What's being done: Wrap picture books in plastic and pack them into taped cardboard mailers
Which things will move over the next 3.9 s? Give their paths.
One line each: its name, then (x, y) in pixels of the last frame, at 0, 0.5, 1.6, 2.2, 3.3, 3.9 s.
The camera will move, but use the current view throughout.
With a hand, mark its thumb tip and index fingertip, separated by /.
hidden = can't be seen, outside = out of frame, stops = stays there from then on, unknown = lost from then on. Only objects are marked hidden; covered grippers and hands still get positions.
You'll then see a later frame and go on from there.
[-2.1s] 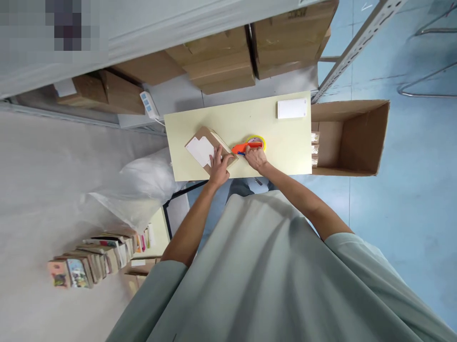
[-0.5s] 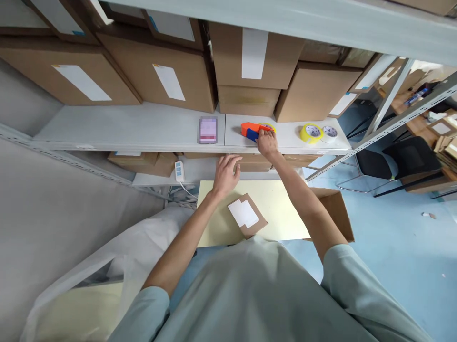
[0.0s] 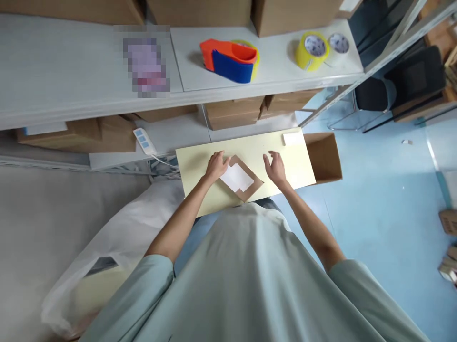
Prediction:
small taped cardboard mailer: (241, 179) (243, 179) (234, 176) (236, 177) (252, 165) (249, 166)
left hand: (229, 157)/(226, 152) (237, 155)/(232, 161) (228, 178)/(218, 183) (221, 176)/(220, 182) (265, 164)/(260, 147) (280, 150)/(278, 145)
right hand: (264, 154)/(266, 152) (267, 180)/(256, 186) (251, 171)/(252, 178) (253, 172)/(259, 182) (297, 151)/(293, 151) (298, 138)/(294, 140)

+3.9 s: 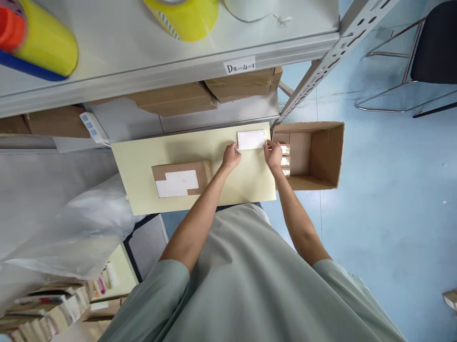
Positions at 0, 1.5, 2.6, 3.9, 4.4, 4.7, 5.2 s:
white adhesive label: (251, 140) hidden (234, 141) (259, 141) (278, 136) (278, 140) (278, 141)
left hand: (237, 155)/(240, 146) (235, 143)/(234, 140) (229, 134)/(229, 140) (255, 141)/(259, 142) (260, 151)/(265, 134) (258, 152)/(264, 134) (267, 149)/(268, 154)

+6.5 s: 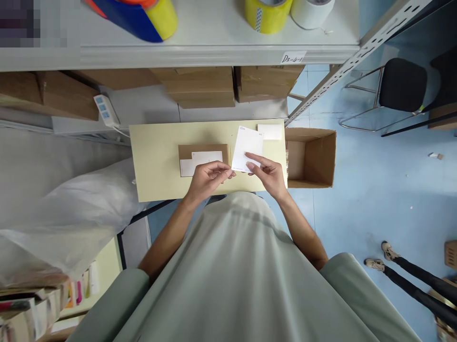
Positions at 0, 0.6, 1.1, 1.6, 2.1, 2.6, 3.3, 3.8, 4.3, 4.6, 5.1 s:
white adhesive label: (247, 149) (182, 171) (147, 180) (148, 165) (136, 168) (140, 163) (183, 159) (191, 164) (200, 170) (205, 163) (207, 162)
label backing paper: hidden hidden (142, 182) (120, 164) hidden hidden hidden hidden hidden hidden hidden
left hand: (234, 170)/(231, 174) (184, 182)/(189, 185) (145, 193)/(150, 195) (98, 171)/(97, 174) (53, 153)/(1, 144) (133, 168)/(128, 158) (160, 158)/(163, 161) (169, 164)/(172, 167) (185, 167)/(186, 171) (189, 160)/(191, 163) (192, 159)/(193, 163)
right hand: (247, 164)/(242, 154) (185, 181)/(194, 178) (145, 188)/(159, 192) (157, 172)/(173, 175) (134, 167)/(155, 170) (139, 158)/(159, 162) (203, 156)/(212, 160) (206, 162)/(215, 169) (211, 166)/(219, 174) (219, 160)/(220, 165) (221, 159)/(221, 163)

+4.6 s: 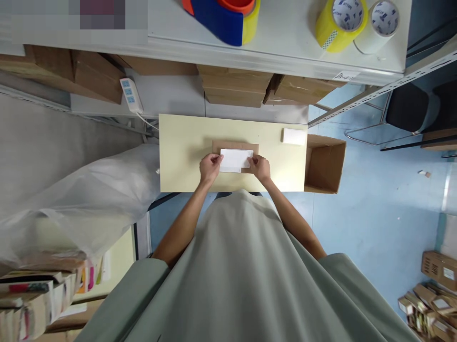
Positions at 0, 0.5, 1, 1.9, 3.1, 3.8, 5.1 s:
small taped cardboard mailer: (236, 157) (236, 157) (236, 157) (236, 157) (236, 157) (236, 158) (278, 191)
white adhesive label: (236, 160) (236, 159) (237, 159) (236, 159) (237, 160) (239, 154) (279, 177)
left hand: (222, 155)/(221, 158) (223, 154)/(223, 158) (223, 154)/(223, 158) (234, 171)/(227, 152) (228, 174)/(231, 160) (215, 172)/(217, 165) (256, 186)/(253, 190)
right hand: (249, 158)/(249, 163) (250, 157)/(249, 161) (250, 157)/(250, 161) (238, 172)/(245, 154) (237, 176)/(240, 159) (251, 174)/(252, 171) (301, 197)/(292, 198)

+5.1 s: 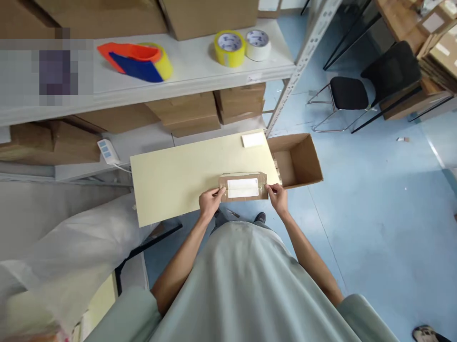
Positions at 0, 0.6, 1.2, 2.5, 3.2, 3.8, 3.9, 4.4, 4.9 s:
small taped cardboard mailer: (243, 186) (300, 193) (313, 167) hidden (268, 153) stops
white adhesive label: (243, 175) (299, 182) (310, 160) hidden hidden hidden hidden hidden hidden
left hand: (223, 189)/(224, 195) (281, 195)/(281, 196) (298, 175)/(297, 173) unknown
right hand: (266, 185)/(264, 191) (324, 192)/(316, 197) (333, 171)/(327, 174) unknown

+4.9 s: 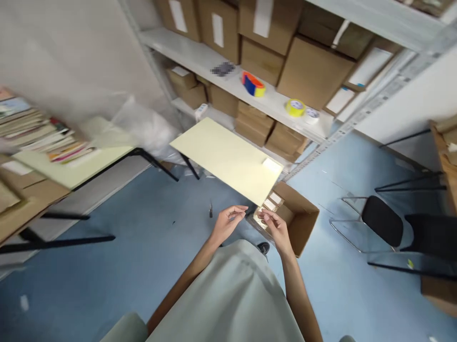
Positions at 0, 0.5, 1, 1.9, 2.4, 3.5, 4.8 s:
picture book with pink back cover: hidden outside outside outside outside (191, 115) (191, 110)
left hand: (245, 213)/(244, 215) (143, 208)/(153, 209) (41, 173)/(60, 180) (4, 121)/(17, 120) outside/(11, 101) (187, 120)/(193, 127) (186, 109)/(187, 113)
right hand: (265, 215)/(261, 210) (168, 196)/(172, 196) (87, 155)/(99, 163) (37, 112)/(58, 123) (32, 106)/(56, 117) (184, 121)/(191, 127) (198, 116)/(200, 121)

